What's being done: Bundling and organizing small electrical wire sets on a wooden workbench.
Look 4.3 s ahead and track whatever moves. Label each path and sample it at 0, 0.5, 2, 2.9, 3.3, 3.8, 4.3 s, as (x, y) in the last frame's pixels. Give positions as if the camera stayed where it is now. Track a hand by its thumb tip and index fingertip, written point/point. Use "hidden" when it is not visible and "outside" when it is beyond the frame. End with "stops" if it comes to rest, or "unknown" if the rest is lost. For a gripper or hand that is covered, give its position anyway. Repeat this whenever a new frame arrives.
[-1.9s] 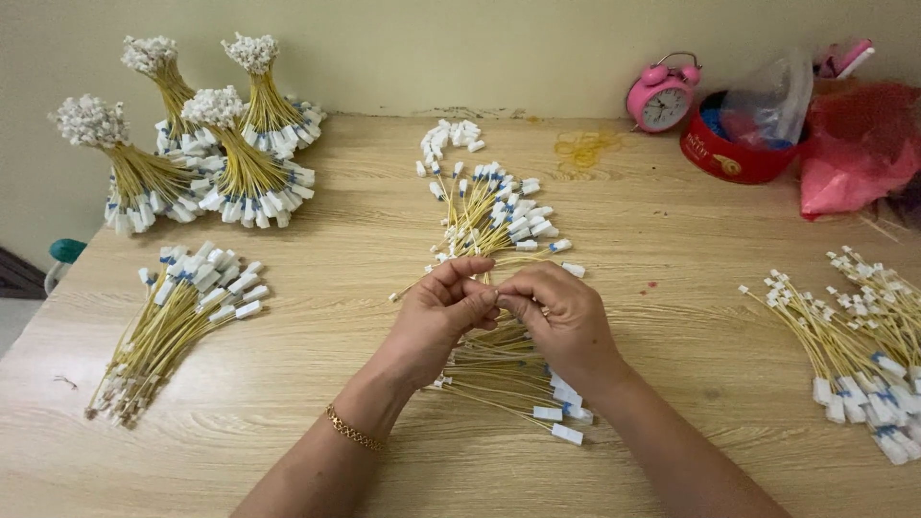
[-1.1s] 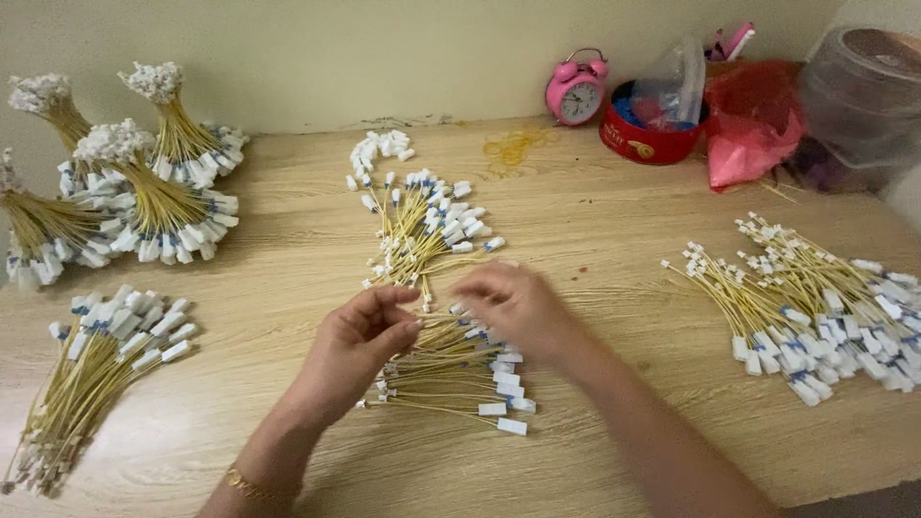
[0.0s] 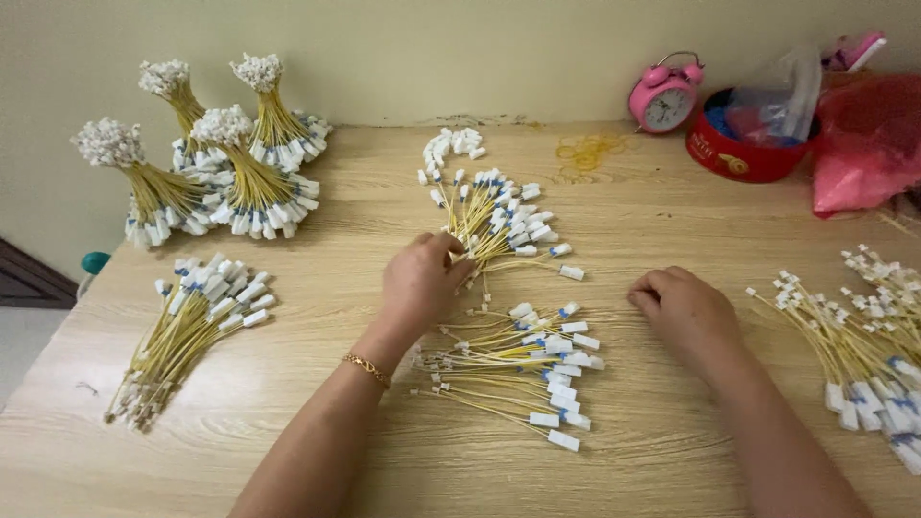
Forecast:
yellow wire with white connector: hidden (470, 241) (454, 265) (470, 286) (469, 289) (483, 287) hidden
left hand: (474, 266)/(459, 256) (463, 243)/(448, 239) (432, 260)/(441, 261) (488, 293)/(490, 270) (486, 294)/(488, 267) (491, 301)/(497, 271) (439, 302)/(442, 298)
right hand: (632, 296)/(637, 297) (649, 293)/(649, 287) (526, 273)/(516, 265) (498, 301)/(499, 289) (496, 307)/(495, 297) (507, 303)/(500, 298) (650, 293)/(656, 289)

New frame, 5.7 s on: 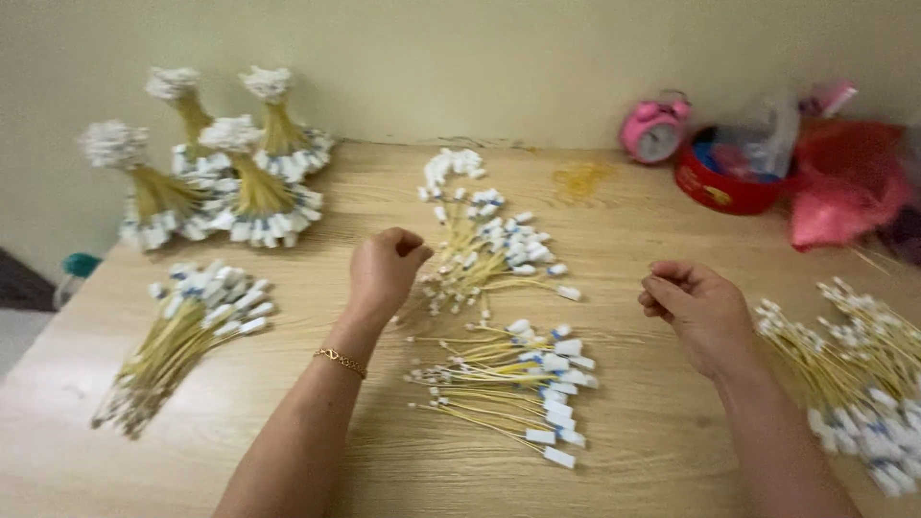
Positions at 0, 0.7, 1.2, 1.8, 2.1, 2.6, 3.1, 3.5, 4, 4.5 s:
yellow wire with white connector: (432, 256) (484, 290) (483, 300) (484, 303) (484, 310) (491, 319) hidden hidden hidden hidden
yellow wire with white connector: hidden hidden hidden hidden hidden hidden hidden (439, 263) (396, 213) (489, 273)
left hand: (428, 254)/(418, 250) (472, 294)/(478, 285) (490, 308)/(490, 283) (494, 315)/(495, 285) (488, 319)/(491, 283) (485, 328)/(491, 297) (419, 280)/(413, 269) (432, 275)/(427, 277) (411, 213)/(419, 213) (477, 278)/(485, 268)
right hand: (652, 280)/(650, 275) (511, 299)/(506, 291) (508, 311)/(508, 302) (506, 319)/(507, 316) (514, 326)/(506, 320) (522, 317)/(513, 308) (646, 304)/(652, 302) (654, 292)/(664, 297) (623, 276)/(617, 261) (504, 285)/(501, 276)

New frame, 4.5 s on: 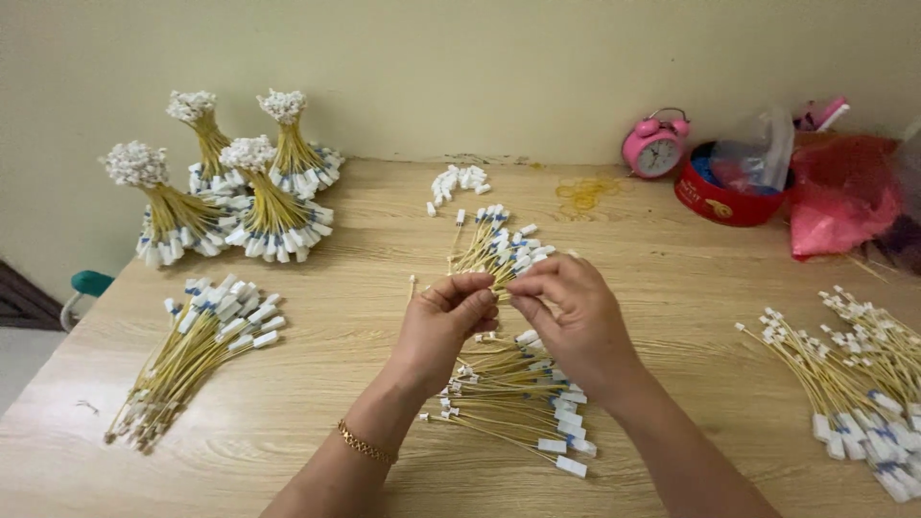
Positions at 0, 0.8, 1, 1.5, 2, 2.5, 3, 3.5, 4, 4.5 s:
bunch of yellow wires with white connectors: (518, 400) (518, 400) (518, 400) (518, 400) (517, 404) (545, 367) (600, 335) (560, 370) (462, 359) (164, 319)
yellow wire with white connector: (497, 289) (493, 301) (498, 308) (494, 315) (440, 362) hidden hidden hidden hidden hidden
left hand: (485, 294)/(492, 284) (498, 313)/(498, 289) (498, 314)/(497, 286) (496, 322)/(500, 297) (422, 369)/(425, 353) (423, 410)/(428, 383) (479, 427)/(487, 396) (585, 282)/(571, 195) (442, 349)/(442, 273) (48, 456)/(10, 415)
right hand: (513, 300)/(510, 291) (511, 323)/(509, 315) (520, 321)/(511, 316) (511, 327)/(502, 317) (496, 435)/(500, 347) (536, 363)/(535, 352) (582, 307)/(577, 300) (540, 330)/(537, 328) (493, 307)/(486, 294) (166, 309)/(163, 320)

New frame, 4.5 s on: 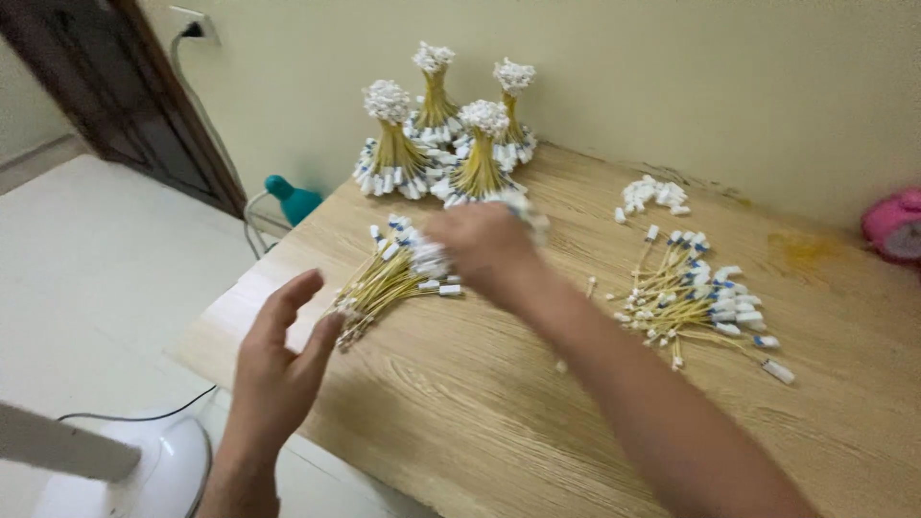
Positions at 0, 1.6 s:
left hand: (340, 318)/(320, 275) (501, 282)/(510, 271)
right hand: (441, 230)/(431, 238) outside

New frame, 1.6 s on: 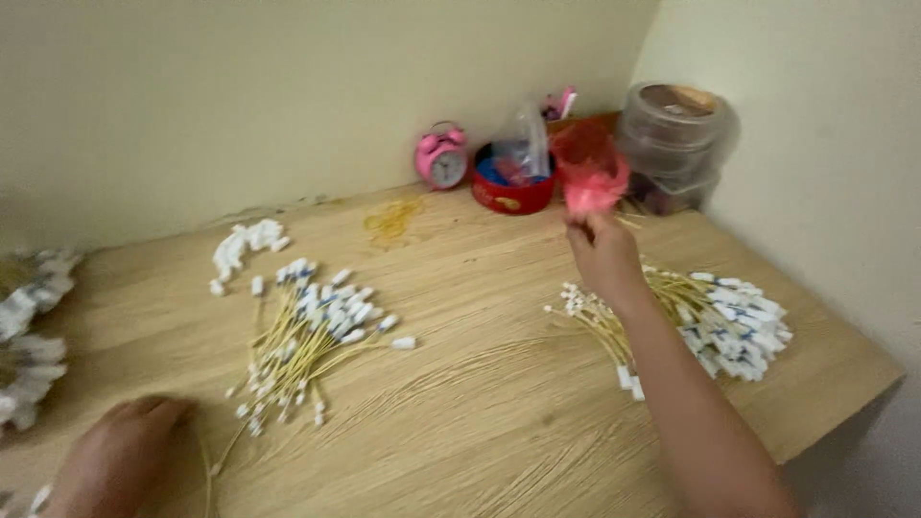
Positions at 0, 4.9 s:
clear plastic bag: (524, 144) (576, 154)
left hand: (166, 433)/(180, 408) (298, 436)/(304, 440)
right hand: (571, 231)/(571, 220) (564, 162)/(560, 161)

